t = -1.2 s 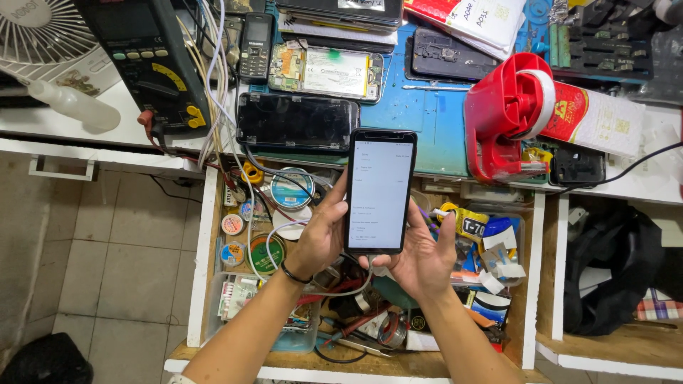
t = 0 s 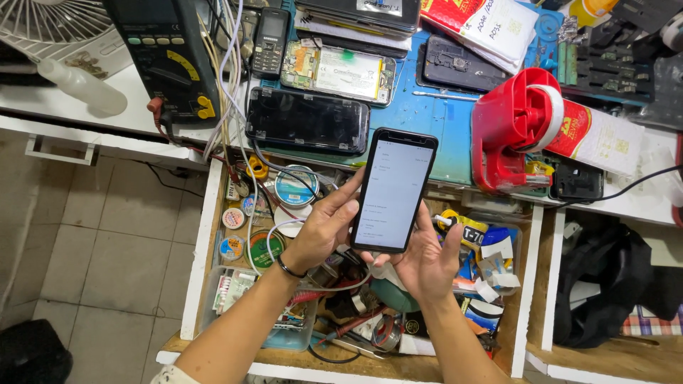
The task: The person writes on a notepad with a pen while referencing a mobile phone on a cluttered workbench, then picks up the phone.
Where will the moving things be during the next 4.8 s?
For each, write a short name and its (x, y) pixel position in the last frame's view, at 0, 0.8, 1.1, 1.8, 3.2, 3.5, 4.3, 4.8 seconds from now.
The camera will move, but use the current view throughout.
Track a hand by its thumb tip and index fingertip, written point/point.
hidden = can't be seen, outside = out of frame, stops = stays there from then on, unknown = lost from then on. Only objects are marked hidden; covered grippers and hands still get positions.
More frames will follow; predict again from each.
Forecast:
black smartphone with lit screen: (394, 191) (394, 193) (399, 190) (397, 188) (407, 181) (410, 181) (405, 183) (404, 182)
left hand: (354, 202)/(364, 169) (355, 204)/(364, 171) (357, 203)/(365, 172) (410, 255)/(365, 164) (371, 219)/(378, 158) (370, 234)/(380, 163) (358, 236)/(373, 164) (357, 237)/(370, 164)
right hand: (468, 227)/(407, 187) (470, 230)/(408, 187) (475, 230)/(411, 185) (457, 243)/(406, 198) (432, 208)/(432, 171) stops

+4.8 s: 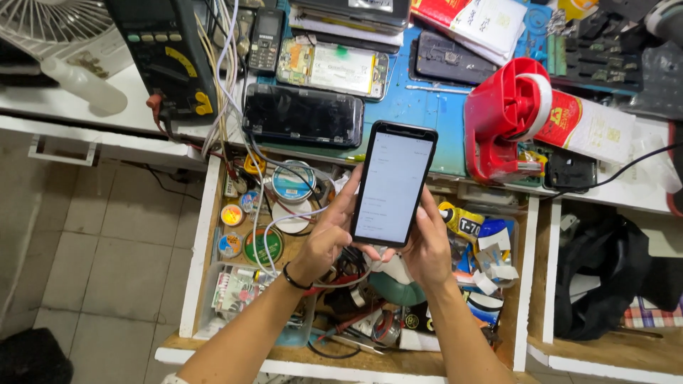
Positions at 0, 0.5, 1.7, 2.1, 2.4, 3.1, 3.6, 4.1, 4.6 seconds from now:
black smartphone with lit screen: (393, 185) (392, 190) (392, 190) (392, 190) (391, 191) (392, 194) (359, 208) (266, 300) (264, 313)
left hand: (348, 238)/(360, 167) (347, 244)/(359, 172) (347, 245)/(360, 171) (348, 245)/(360, 171) (349, 247)/(360, 172) (349, 248)/(361, 174) (391, 259)/(350, 180) (267, 317)/(248, 280) (274, 327)/(262, 279)
right hand: (422, 211)/(417, 174) (420, 214)/(418, 180) (419, 214)/(418, 180) (419, 213)/(418, 180) (419, 217)/(418, 183) (418, 218)/(418, 185) (384, 257)/(369, 228) (414, 249)/(399, 235) (422, 235)/(406, 223)

